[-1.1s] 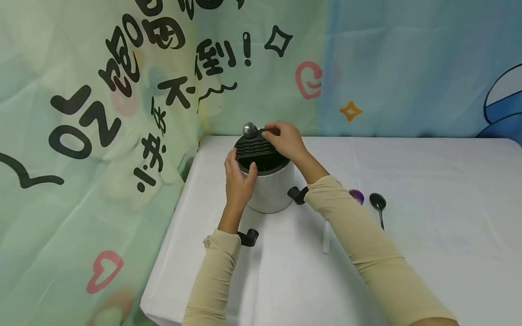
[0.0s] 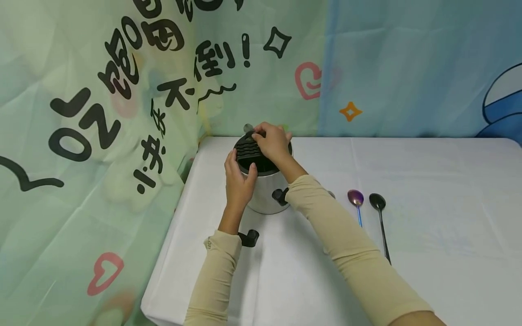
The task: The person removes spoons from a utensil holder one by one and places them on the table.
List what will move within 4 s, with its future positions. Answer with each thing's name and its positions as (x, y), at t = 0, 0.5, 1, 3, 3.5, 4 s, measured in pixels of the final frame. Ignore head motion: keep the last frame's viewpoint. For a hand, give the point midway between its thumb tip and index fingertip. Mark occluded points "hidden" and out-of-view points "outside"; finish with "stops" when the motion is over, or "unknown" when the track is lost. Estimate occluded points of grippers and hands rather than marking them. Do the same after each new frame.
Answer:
silver spoon with white handle: (249, 130) (249, 130) (256, 126) hidden (410, 226) (410, 228)
right hand: (271, 135) (273, 135) (282, 118) unknown

